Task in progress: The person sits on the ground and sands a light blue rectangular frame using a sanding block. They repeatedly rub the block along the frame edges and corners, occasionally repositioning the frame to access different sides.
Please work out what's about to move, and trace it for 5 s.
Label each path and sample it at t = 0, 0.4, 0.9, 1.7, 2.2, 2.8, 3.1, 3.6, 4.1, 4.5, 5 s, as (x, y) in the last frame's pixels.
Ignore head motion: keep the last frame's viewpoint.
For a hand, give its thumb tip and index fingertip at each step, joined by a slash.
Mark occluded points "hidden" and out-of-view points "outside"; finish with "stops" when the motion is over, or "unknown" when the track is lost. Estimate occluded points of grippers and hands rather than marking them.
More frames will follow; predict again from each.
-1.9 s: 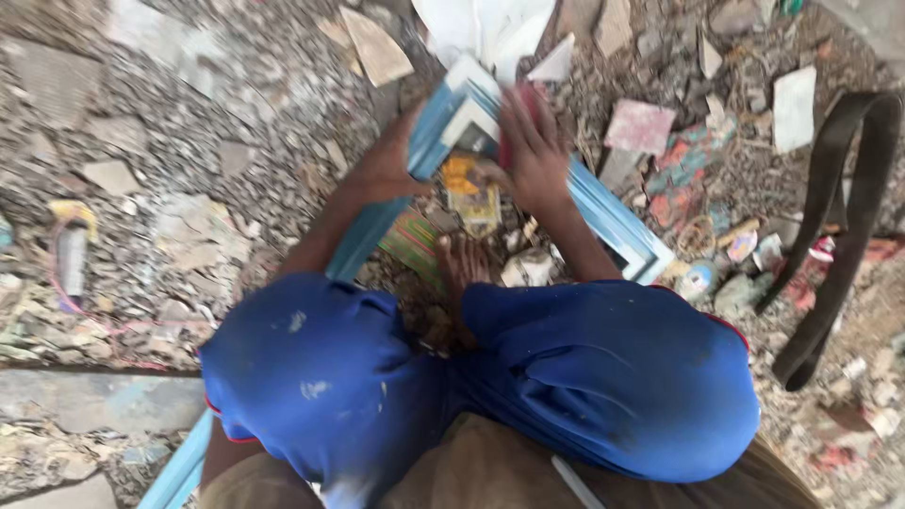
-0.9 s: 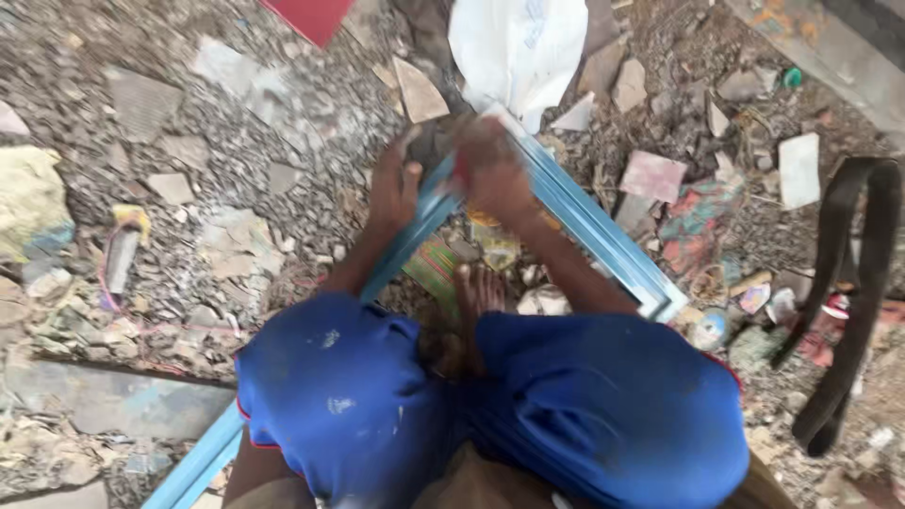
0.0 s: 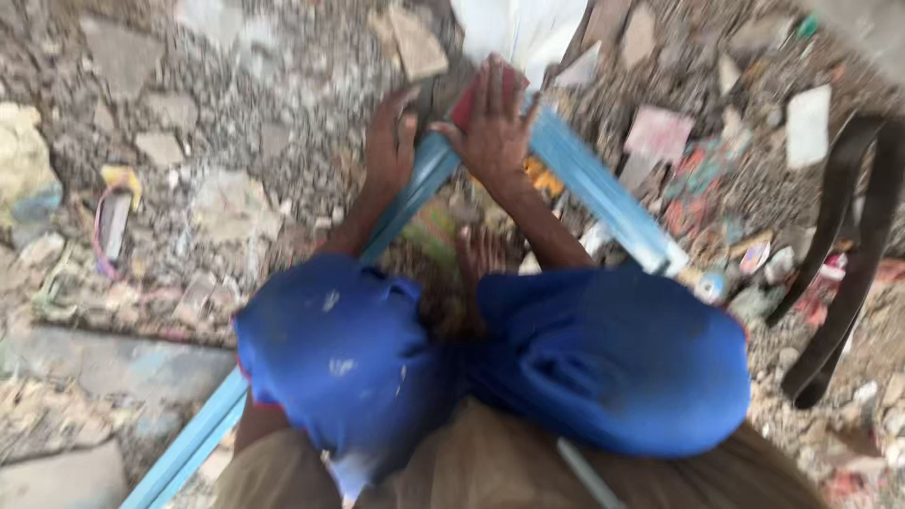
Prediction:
red sanding block: (478, 99) (458, 123) (451, 137) (461, 139) (466, 134) (486, 143) (504, 131) (637, 205) (554, 193) (538, 169) (512, 144)
light blue rectangular frame: (396, 215) (398, 218) (397, 223) (402, 226) (407, 230) (420, 231) (429, 228) (422, 178) (429, 226) (418, 212) (417, 209)
left hand: (409, 114)/(413, 88) (411, 111)/(416, 91) (413, 117)/(418, 96) (422, 119)/(425, 98) (432, 127)/(433, 105) (444, 150)/(441, 117) (463, 164)/(459, 123) (543, 191)/(545, 110) (514, 174)/(529, 116) (477, 176)/(472, 94) (474, 178)/(474, 95)
right hand: (435, 125)/(483, 70) (427, 131)/(482, 72) (429, 143)/(477, 81) (445, 142)/(495, 89) (439, 140)/(491, 81) (438, 160)/(493, 90) (479, 146)/(517, 93) (607, 196)/(659, 167) (544, 213)/(556, 162) (506, 182)/(533, 127) (503, 170)/(522, 115)

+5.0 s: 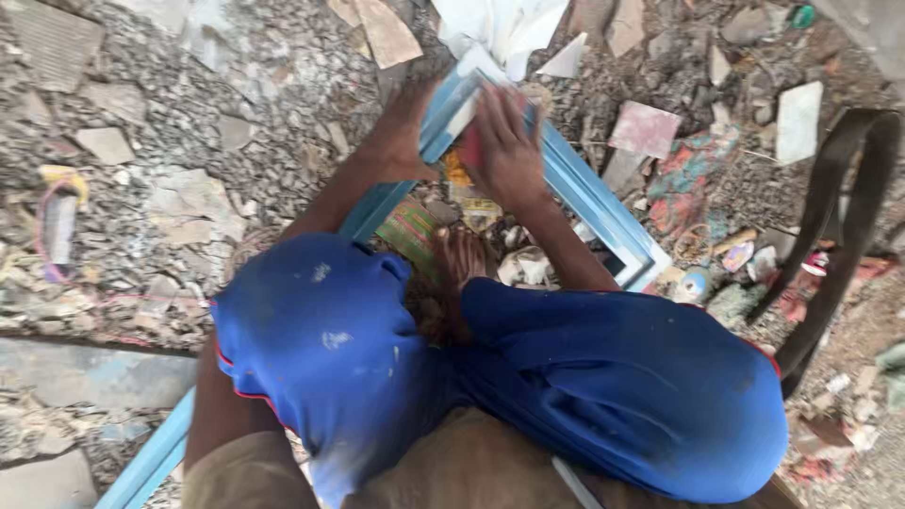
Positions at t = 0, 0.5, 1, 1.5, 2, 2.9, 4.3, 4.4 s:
red sanding block: (481, 136) (494, 145) (492, 159) (461, 119) (494, 157) (481, 159) (495, 131) (496, 125)
right hand: (472, 166)/(490, 101) (486, 164)/(493, 111) (475, 155)/(480, 109) (448, 151)/(471, 104) (449, 160)/(484, 111) (476, 180)/(495, 125) (497, 160)/(499, 108) (489, 170)/(498, 122)

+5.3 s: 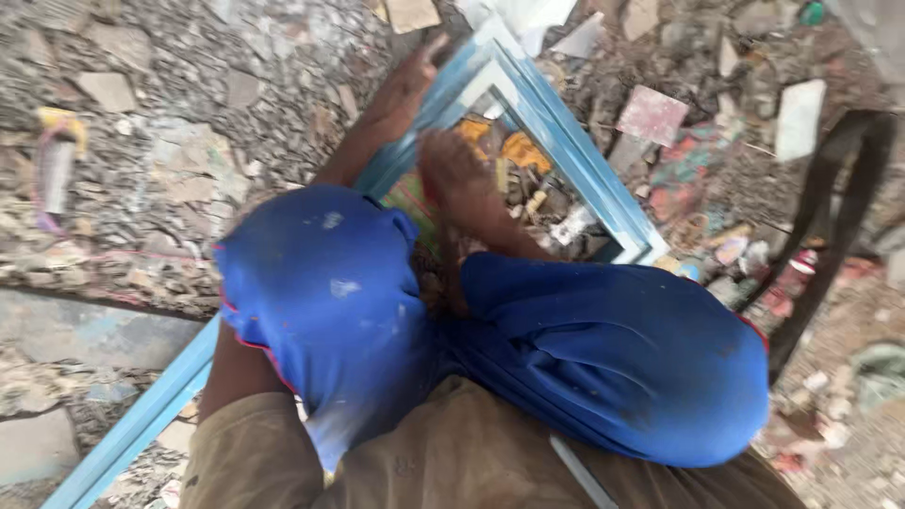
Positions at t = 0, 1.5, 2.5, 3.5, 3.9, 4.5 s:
red sanding block: (436, 173) (463, 94) (490, 96) (480, 113) (445, 138) (496, 87)
left hand: (434, 69)/(444, 30) (414, 56)/(439, 41) (423, 62)/(442, 49) (427, 75)/(448, 64) (423, 76)/(443, 64) (427, 66)/(444, 55)
right hand: (446, 165)/(438, 124) (465, 120)/(480, 69) (484, 138)/(467, 82) (476, 157)/(461, 107) (446, 181)/(426, 143) (478, 147)/(482, 87)

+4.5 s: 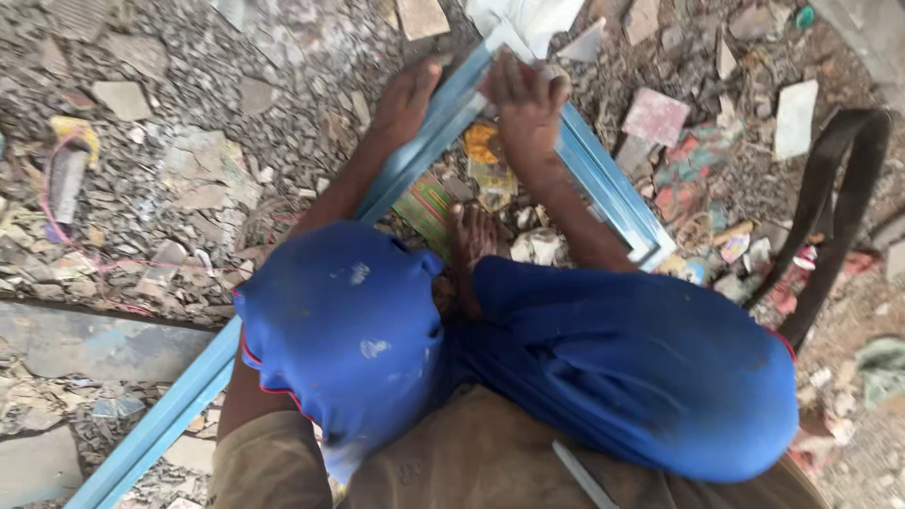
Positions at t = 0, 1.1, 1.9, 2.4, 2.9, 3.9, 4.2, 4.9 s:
red sanding block: (503, 82) (516, 85) (514, 97) (518, 106) (495, 143) (469, 95) (456, 121) (446, 119)
light blue rectangular frame: (393, 181) (403, 184) (387, 218) (422, 177) (422, 174) (435, 130) (425, 133) (422, 138)
left hand: (439, 59)/(453, 49) (458, 78)/(460, 65) (444, 187)/(433, 105) (418, 198)/(414, 128) (416, 195)/(409, 125) (446, 175)/(424, 115) (436, 145)/(417, 97) (426, 156)/(413, 110)
right hand: (485, 143)/(489, 82) (500, 119)/(499, 84) (497, 137)/(493, 97) (495, 135)/(498, 89) (496, 153)/(506, 118) (479, 143)/(482, 87) (437, 164)/(441, 123) (432, 133)/(426, 92)

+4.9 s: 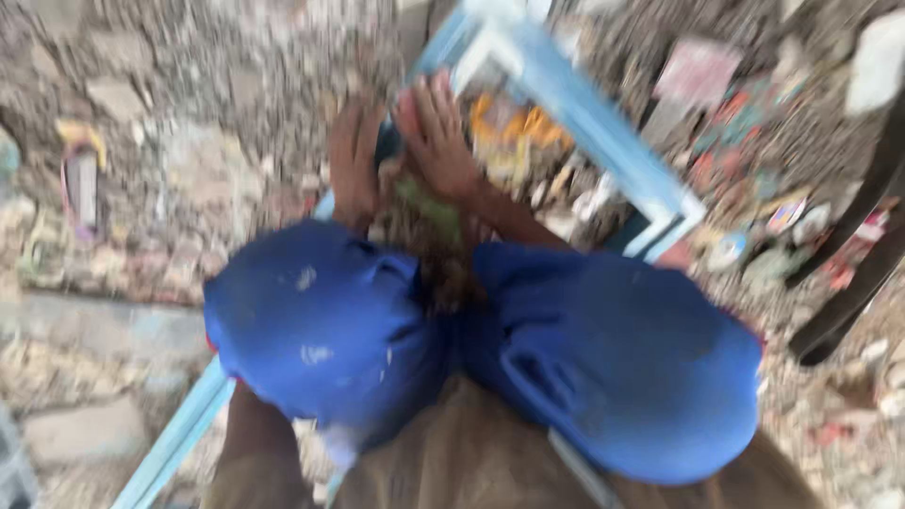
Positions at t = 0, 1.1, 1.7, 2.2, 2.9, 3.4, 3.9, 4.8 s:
red sanding block: (419, 110) hidden hidden (470, 80) (488, 65) (484, 74) (437, 158) (453, 108)
light blue rectangular frame: (387, 139) (400, 136) (414, 125) (377, 182) (381, 184) (381, 188) (378, 194) (389, 189)
left hand: (393, 159)/(376, 106) (390, 157)/(374, 110) (420, 146)/(400, 98) (448, 117)/(411, 31) (427, 98)/(408, 42) (432, 107)/(411, 41) (430, 94)/(409, 37) (406, 108)/(403, 59)
right hand: (407, 125)/(390, 82) (422, 71)/(433, 38) (541, 69)/(547, 44) (488, 109)/(471, 65) (471, 101)/(477, 48) (459, 115)/(462, 68) (462, 142)/(446, 107) (486, 121)/(487, 68)

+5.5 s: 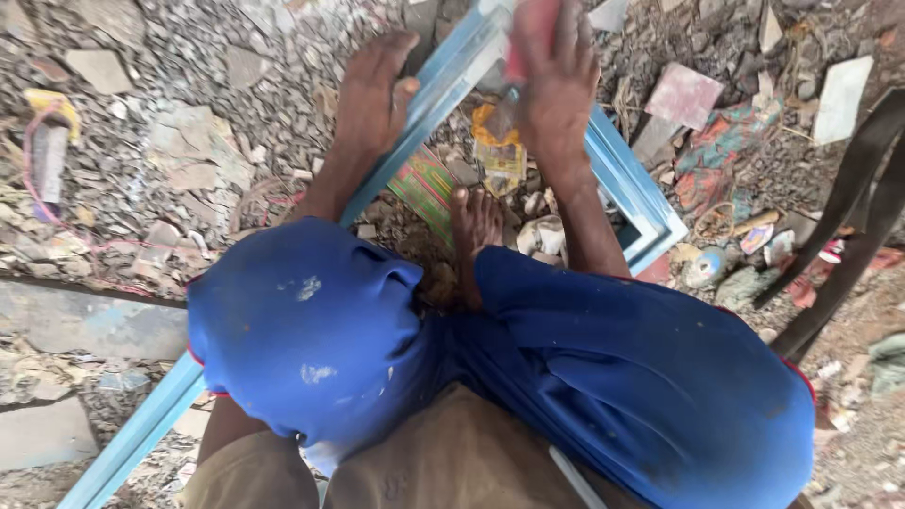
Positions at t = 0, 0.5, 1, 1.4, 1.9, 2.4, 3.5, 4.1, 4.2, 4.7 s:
red sanding block: (532, 37) (498, 55) (472, 99) hidden hidden hidden (276, 118) (269, 241) (285, 236) (408, 176)
light blue rectangular frame: (385, 170) (388, 164) (382, 178) (207, 344) (264, 276) (286, 265) (241, 310) (252, 301) (262, 291) (283, 257)
left hand: (412, 81)/(409, 43) (405, 83)/(412, 38) (429, 87)/(420, 38) (504, 100)/(492, 3) (443, 88)/(430, 25) (266, 321)/(209, 287) (232, 500)/outside (349, 443)/(336, 442) (354, 446)/(340, 442) (311, 448)/(311, 480)
right hand: (506, 83)/(513, 22) (473, 87)/(486, 33) (464, 120)/(463, 65) (502, 158)/(502, 111) (500, 36)/outside (620, 108)/(659, 58) (359, 212)/(292, 134) (298, 240)/(264, 227) (314, 243)/(278, 228) (441, 205)/(406, 177)

